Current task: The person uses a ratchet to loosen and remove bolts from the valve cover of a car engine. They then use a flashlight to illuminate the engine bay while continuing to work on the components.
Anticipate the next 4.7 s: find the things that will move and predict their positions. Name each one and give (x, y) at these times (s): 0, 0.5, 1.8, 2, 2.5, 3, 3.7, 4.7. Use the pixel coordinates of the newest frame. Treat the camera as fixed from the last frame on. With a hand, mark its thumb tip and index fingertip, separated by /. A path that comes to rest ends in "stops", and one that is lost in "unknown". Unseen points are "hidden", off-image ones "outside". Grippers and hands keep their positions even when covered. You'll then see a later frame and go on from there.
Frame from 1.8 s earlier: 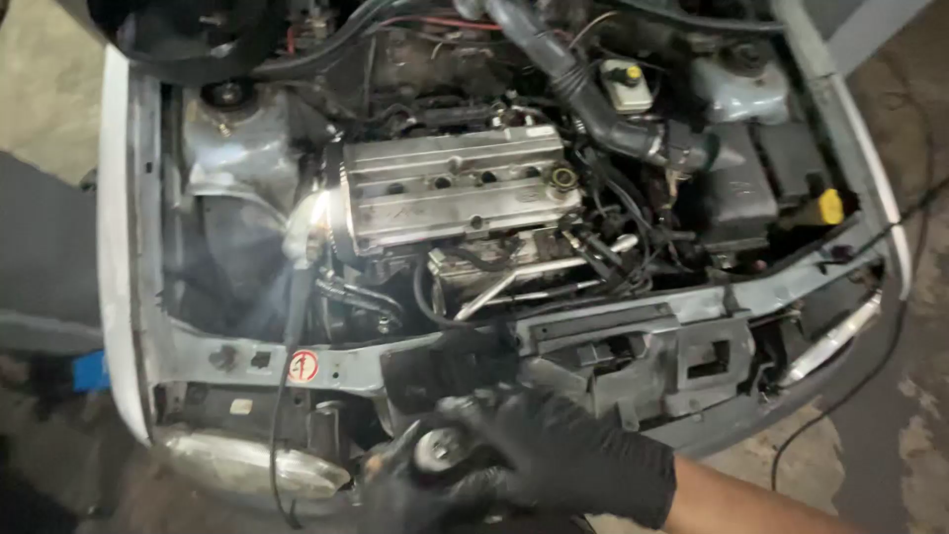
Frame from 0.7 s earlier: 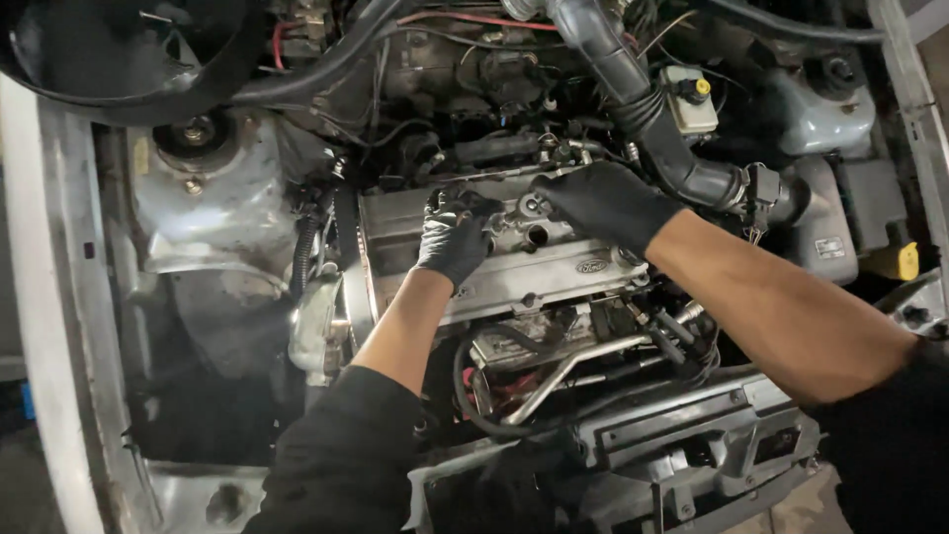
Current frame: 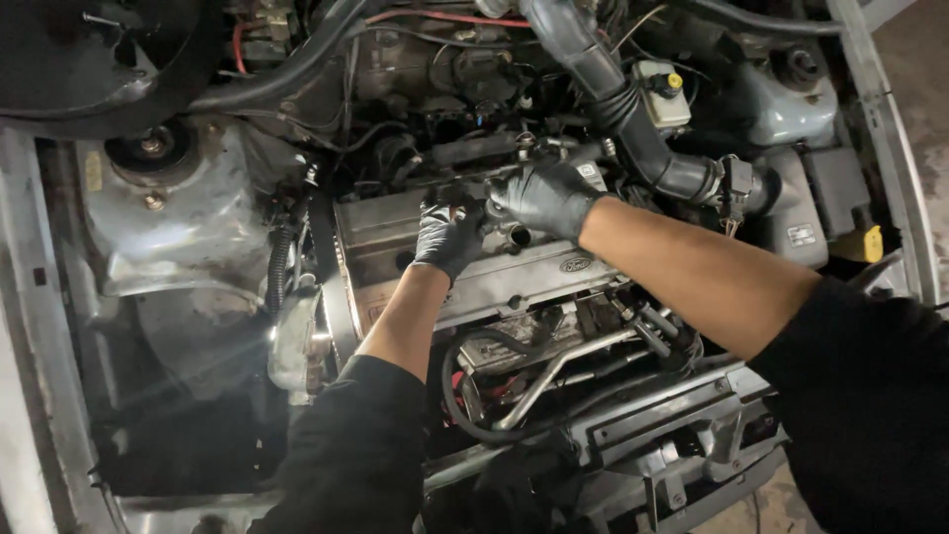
ratchet wrench with black grip and socket: (546, 181) (521, 152) (529, 173) (525, 169) (534, 181) (536, 188) (523, 154) (518, 143)
left hand: (486, 227)/(481, 205) (477, 217)/(476, 199) (487, 203)/(485, 196) (492, 208)/(488, 194) (493, 211)/(486, 213) (496, 212)/(496, 204) (494, 206)/(488, 200) (488, 205)/(487, 200)
right hand: (508, 204)/(500, 194) (495, 196)/(481, 179) (490, 196)/(491, 185) (499, 196)/(498, 185) (498, 192)/(499, 187) (495, 199)/(486, 191) (501, 187)/(507, 184) (503, 193)/(509, 187)

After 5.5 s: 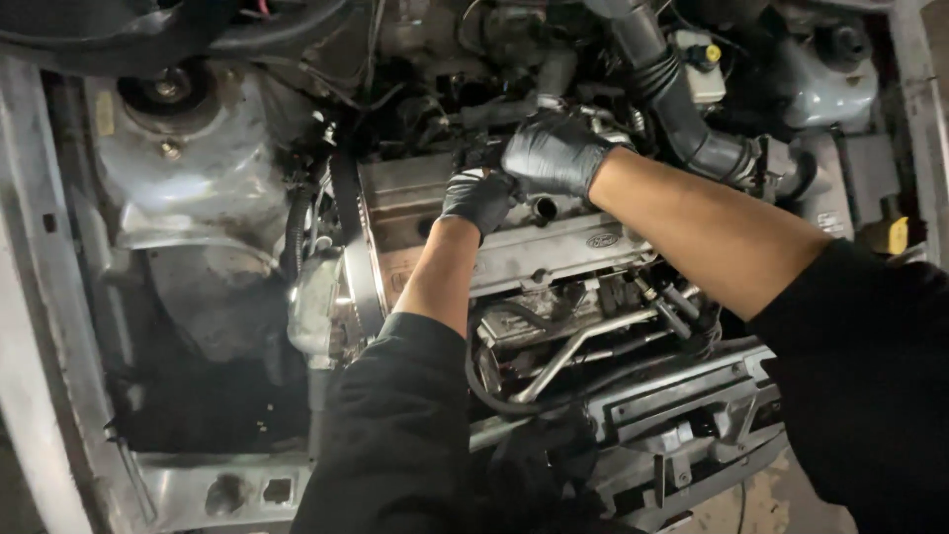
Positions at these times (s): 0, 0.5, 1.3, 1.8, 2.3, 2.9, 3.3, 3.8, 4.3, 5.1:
ratchet wrench with black grip and socket: (543, 122) (542, 122) (560, 171) (556, 177) (556, 175) (552, 174) (557, 157) (547, 122) (546, 129) (524, 105)
left hand: (512, 198)/(506, 192) (504, 188)/(507, 178) (509, 188)/(500, 187) (500, 177)/(503, 161) (503, 191)/(504, 177) (503, 195)/(494, 189) (508, 181)/(493, 172) (521, 190)/(518, 170) (519, 181)/(517, 177) (515, 179)/(511, 172)
right hand: (524, 181)/(529, 172) (524, 177)/(522, 169) (512, 180)/(524, 171) (521, 173)/(520, 165) (516, 182)/(531, 164) (510, 163)/(511, 163) (529, 165)/(528, 155) (529, 179)/(519, 158) (510, 165)/(518, 166) (512, 166)/(518, 164)

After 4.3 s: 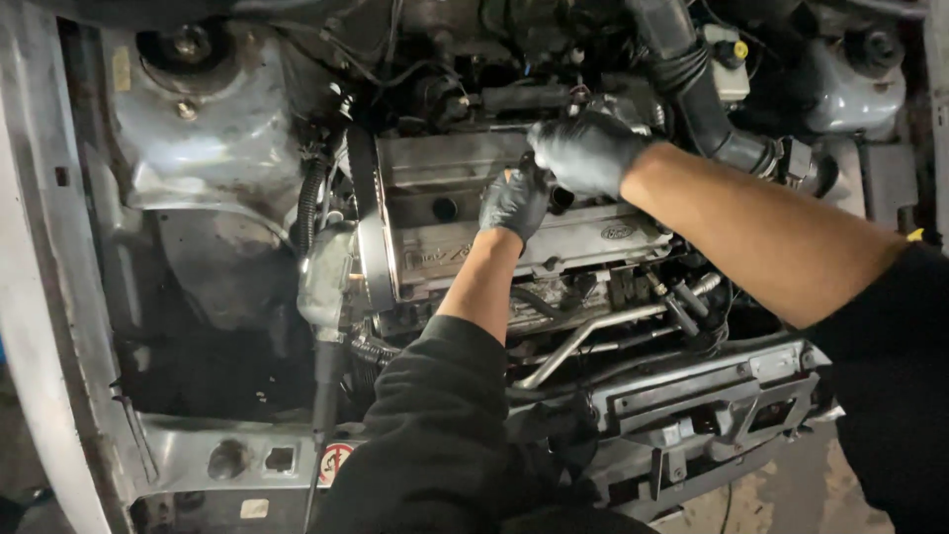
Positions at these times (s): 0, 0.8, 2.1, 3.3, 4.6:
ratchet wrench with black grip and socket: (569, 128) (549, 103) (601, 198) (582, 155) (575, 164)
left hand: (539, 179)/(536, 175) (535, 177)/(530, 169) (498, 195)/(503, 177) (517, 190)/(513, 188) (519, 208)/(512, 191)
right hand: (531, 162)/(538, 164) (534, 164)/(540, 162) (573, 158)/(569, 145) (533, 174)/(522, 151) (534, 177)/(537, 166)

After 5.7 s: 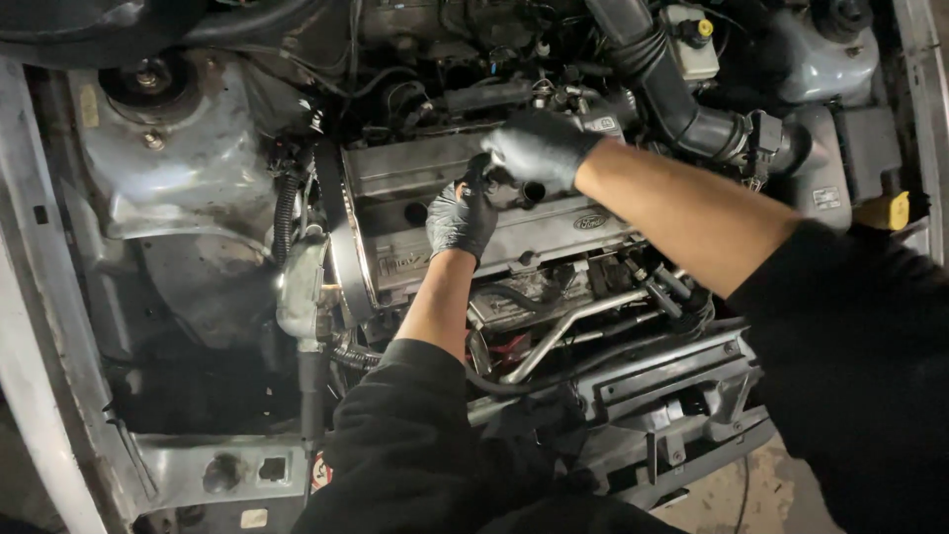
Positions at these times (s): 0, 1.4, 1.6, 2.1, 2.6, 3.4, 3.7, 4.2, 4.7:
ratchet wrench with black grip and socket: (540, 145) (574, 140) (556, 131) (542, 132) (563, 162) (578, 194) (531, 125) stops
left hand: (479, 199)/(484, 157) (498, 199)/(500, 176) (518, 206)/(521, 178) (522, 195)/(513, 188) (515, 200)/(503, 197) (516, 187)/(511, 176) (517, 189)/(512, 178) (514, 193)/(512, 179) (510, 197)/(506, 188)
right hand: (510, 152)/(513, 153) (543, 176)/(540, 170) (530, 185)/(516, 182) (519, 179)/(519, 177) (525, 170)/(518, 162) (519, 172)/(526, 176) (515, 173)/(520, 166) (521, 178)/(501, 160) (516, 178)/(507, 162)

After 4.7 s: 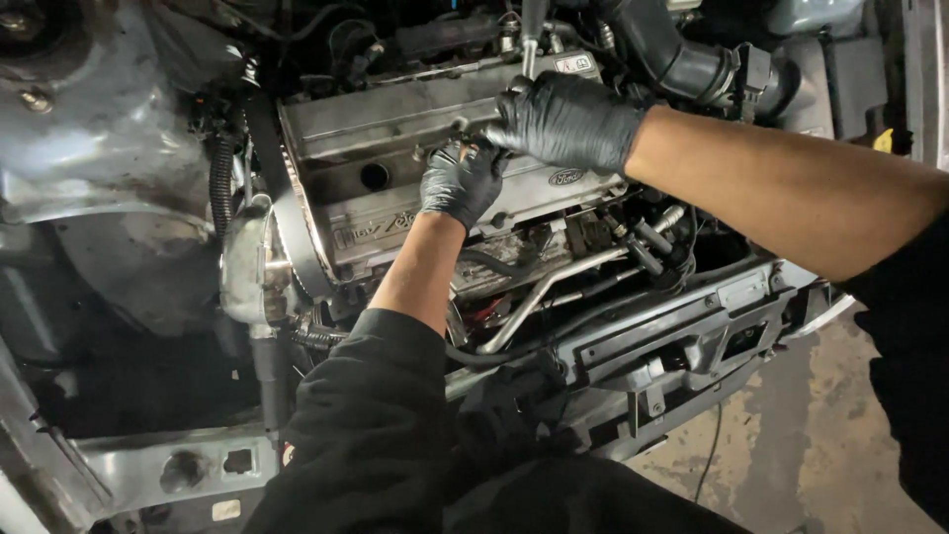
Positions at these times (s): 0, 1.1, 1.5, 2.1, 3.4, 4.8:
ratchet wrench with black grip and socket: (528, 71) (579, 118) (536, 82) (580, 136) (526, 75) (529, 86)
right hand: (510, 137)/(500, 117) (524, 134)/(508, 119) (534, 151)/(498, 124) (524, 133)/(518, 119) stops

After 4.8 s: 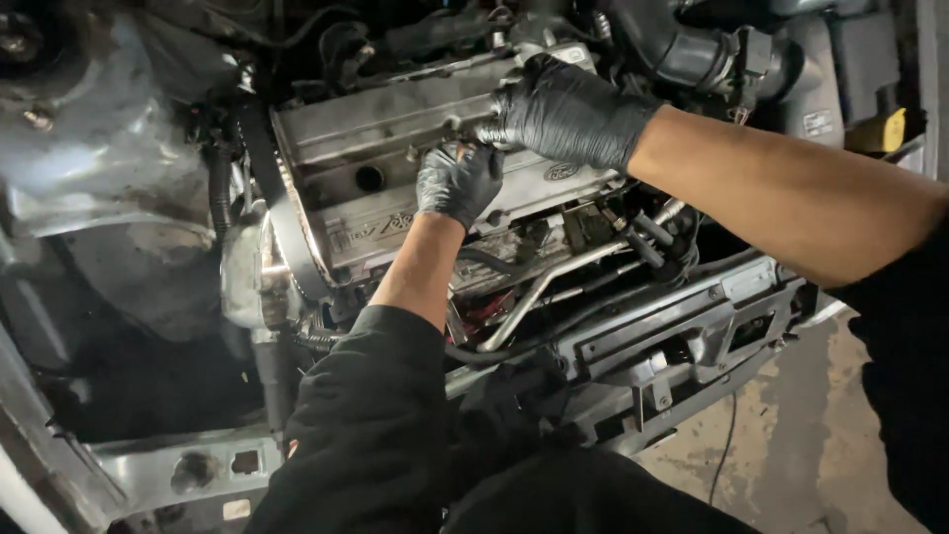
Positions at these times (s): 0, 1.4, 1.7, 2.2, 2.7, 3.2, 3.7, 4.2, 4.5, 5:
ratchet wrench with black grip and socket: (522, 82) (521, 73) (559, 94) (567, 124) (515, 72) (513, 75) (575, 173) (559, 126) (545, 108) (582, 120)
left hand: (500, 153)/(493, 154) (506, 155)/(495, 157) (502, 155)/(493, 151) (501, 156)/(491, 158) (504, 157)/(494, 150) (507, 155)/(498, 151) (501, 163)/(492, 156) (510, 167)/(503, 156) (508, 160)/(498, 164) (516, 166)/(507, 148)
right hand: (513, 135)/(491, 124) (509, 137)/(501, 129) (515, 142)/(517, 137) (522, 136)/(523, 122) (515, 126)/(502, 121) (515, 130)/(507, 121) (534, 144)/(538, 134) (502, 146)/(484, 131) (508, 138)/(498, 125) (539, 146)/(548, 138)

